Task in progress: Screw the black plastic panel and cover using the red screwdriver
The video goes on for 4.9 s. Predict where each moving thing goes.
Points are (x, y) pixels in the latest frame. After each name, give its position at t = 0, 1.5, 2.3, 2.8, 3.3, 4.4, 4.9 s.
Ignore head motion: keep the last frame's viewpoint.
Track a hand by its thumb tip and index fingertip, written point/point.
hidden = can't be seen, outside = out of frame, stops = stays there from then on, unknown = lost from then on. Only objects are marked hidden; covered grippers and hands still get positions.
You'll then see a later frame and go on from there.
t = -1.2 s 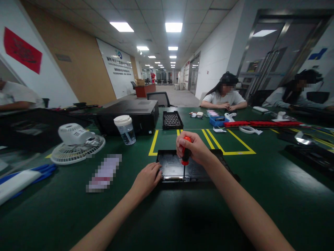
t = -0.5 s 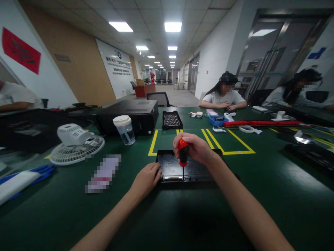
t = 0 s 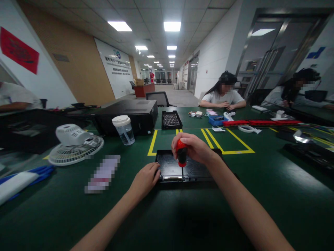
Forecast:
right hand: (182, 140)/(176, 147) (182, 140)/(183, 141) (180, 142)/(185, 143) (179, 141)/(187, 143) (178, 141)/(188, 143) stops

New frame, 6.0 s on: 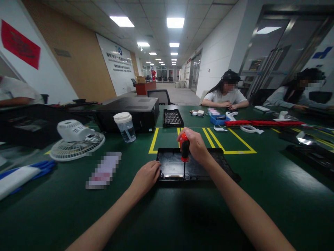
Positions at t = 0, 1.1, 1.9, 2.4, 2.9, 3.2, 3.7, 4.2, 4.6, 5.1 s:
right hand: (187, 130)/(180, 141) (185, 137)/(181, 142) (184, 137)/(185, 142) (182, 136)/(188, 141) (184, 134)/(193, 140) (184, 133)/(195, 140) (185, 132)/(198, 140) (185, 132)/(198, 140) (185, 131)/(198, 141) (189, 130)/(195, 140)

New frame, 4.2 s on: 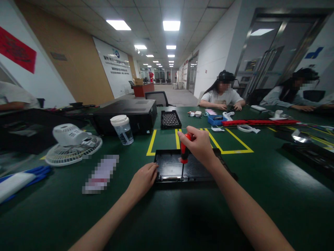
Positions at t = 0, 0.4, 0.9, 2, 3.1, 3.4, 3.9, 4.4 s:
right hand: (180, 133)/(193, 141) (180, 133)/(193, 142) (184, 132)/(190, 141) (181, 135)/(178, 142) (180, 136)/(180, 142) (178, 135)/(180, 143) (177, 135)/(182, 144) (183, 131)/(185, 142)

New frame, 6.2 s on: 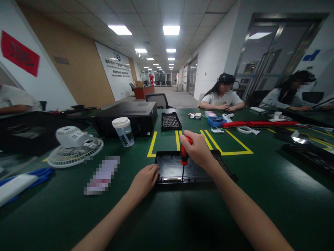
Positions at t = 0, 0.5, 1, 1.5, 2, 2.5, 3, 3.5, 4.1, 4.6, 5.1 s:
right hand: (181, 136)/(189, 145) (180, 136)/(190, 145) (180, 137)/(191, 145) (180, 137)/(186, 146) (176, 137)/(171, 141) (179, 137)/(181, 143) (185, 136)/(179, 145) (184, 138)/(178, 145) (186, 137)/(183, 142) (186, 138)/(187, 141) (184, 137)/(188, 142)

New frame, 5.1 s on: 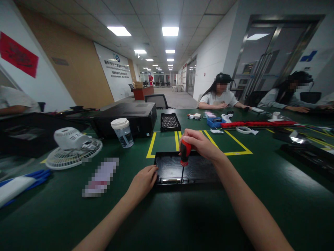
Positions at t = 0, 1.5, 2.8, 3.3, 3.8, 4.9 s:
right hand: (183, 138)/(187, 143) (181, 136)/(192, 144) (180, 134)/(183, 145) (182, 136)/(181, 146) (182, 138)/(181, 142) (182, 138)/(177, 147)

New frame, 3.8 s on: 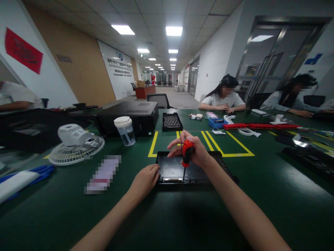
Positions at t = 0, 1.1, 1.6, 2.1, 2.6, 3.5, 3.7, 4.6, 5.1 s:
right hand: (187, 138)/(185, 142) (187, 138)/(182, 147) (184, 139)/(180, 148) (182, 139)/(180, 146) (182, 138)/(181, 145) (183, 137)/(191, 148) (183, 136)/(192, 147) (184, 137)/(189, 146) (182, 139)/(187, 147)

